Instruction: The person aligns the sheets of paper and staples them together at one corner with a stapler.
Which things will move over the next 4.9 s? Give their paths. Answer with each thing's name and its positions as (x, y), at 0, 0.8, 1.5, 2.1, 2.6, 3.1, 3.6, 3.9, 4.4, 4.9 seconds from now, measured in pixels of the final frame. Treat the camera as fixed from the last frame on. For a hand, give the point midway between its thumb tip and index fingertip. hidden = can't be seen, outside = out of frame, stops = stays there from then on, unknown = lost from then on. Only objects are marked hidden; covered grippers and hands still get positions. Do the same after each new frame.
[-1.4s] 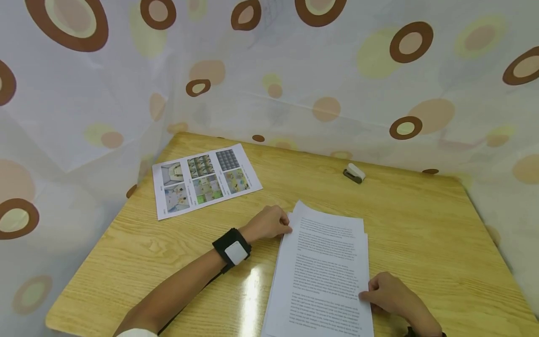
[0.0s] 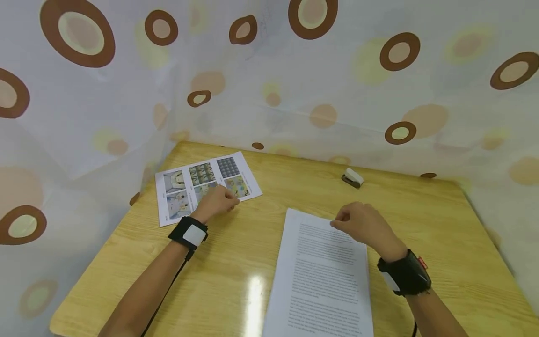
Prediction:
sheet with six color photos: (206, 183) (206, 183) (206, 183) (207, 182) (206, 183) (215, 181) (220, 182) (221, 179) (226, 173) (229, 169)
left hand: (243, 204) (216, 199) (198, 189) (193, 188) (189, 190) (187, 184) (188, 184) (189, 173) (202, 159) (209, 153)
right hand: (337, 224) (286, 196) (280, 197) (270, 194) (264, 193) (263, 195) (263, 193) (263, 188) (259, 152) (269, 150)

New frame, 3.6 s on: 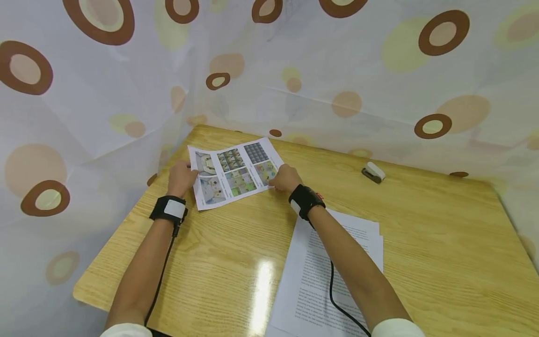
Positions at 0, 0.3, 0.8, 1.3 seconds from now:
sheet with six color photos: (236, 170) (237, 167) (243, 161) (247, 157)
left hand: (204, 170) (205, 159) (218, 145) (226, 139)
right hand: (278, 184) (279, 179) (277, 141) (287, 140)

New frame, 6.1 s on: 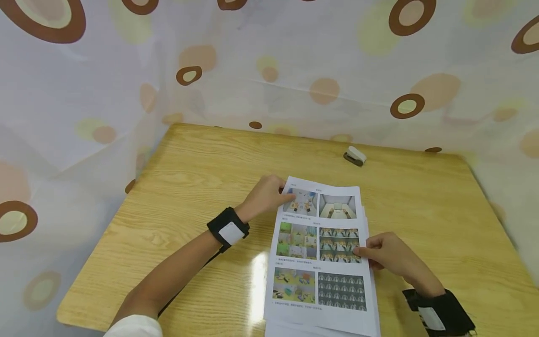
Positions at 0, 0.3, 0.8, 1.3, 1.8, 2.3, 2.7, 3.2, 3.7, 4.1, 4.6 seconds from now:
left hand: (299, 197) (300, 201) (304, 204) (304, 206) (300, 205) (293, 206) (289, 204) (289, 196) (293, 199) (290, 199) (292, 214)
right hand: (362, 253) (362, 257) (364, 262) (363, 263) (363, 263) (364, 263) (364, 263) (370, 257) (366, 229) (364, 230) (363, 244)

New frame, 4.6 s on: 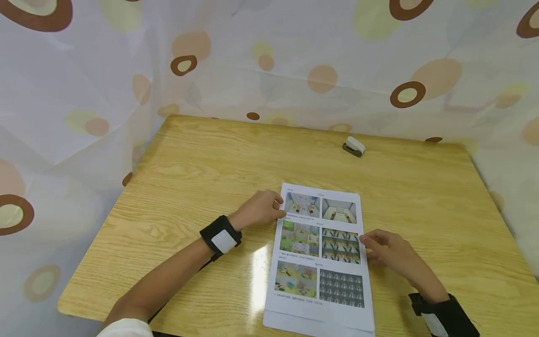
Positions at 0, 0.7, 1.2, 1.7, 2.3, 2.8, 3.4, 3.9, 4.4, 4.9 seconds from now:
sheet with six color photos: (320, 245) (320, 245) (318, 245) (317, 232) (327, 213) (340, 180) (329, 150) (327, 155) (325, 157) (323, 156)
left hand: (290, 206) (288, 188) (298, 198) (293, 182) (296, 167) (301, 169) (289, 162) (291, 164) (286, 172) (284, 172)
right hand: (361, 236) (363, 222) (361, 221) (369, 210) (367, 201) (383, 175) (371, 154) (367, 160) (361, 166) (360, 169)

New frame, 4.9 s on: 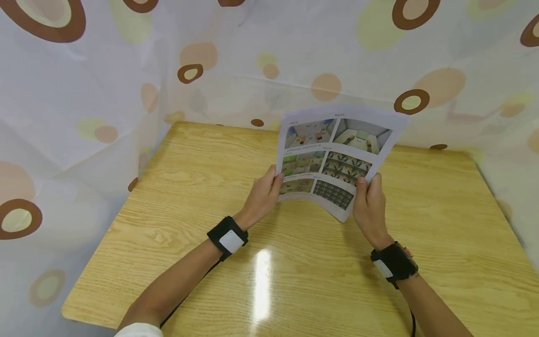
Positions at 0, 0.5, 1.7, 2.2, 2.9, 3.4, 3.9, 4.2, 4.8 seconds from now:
sheet with six color photos: (327, 163) (326, 165) (328, 166) (325, 170) (312, 196) (307, 198) stops
left hand: (288, 178) (287, 179) (288, 181) (286, 183) (284, 200) stops
right hand: (364, 175) (364, 176) (366, 179) (364, 181) (347, 204) (351, 200) (364, 164) (365, 157) (366, 161)

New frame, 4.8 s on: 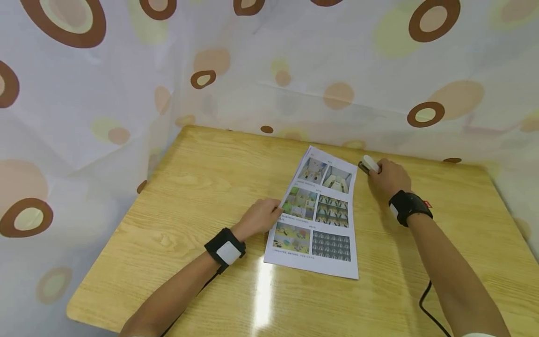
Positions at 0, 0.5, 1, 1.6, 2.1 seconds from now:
small white stapler: (370, 166) (370, 180) (368, 185) (367, 182) (362, 178)
right hand: (376, 171) (374, 181) (372, 184) (369, 182) (364, 180)

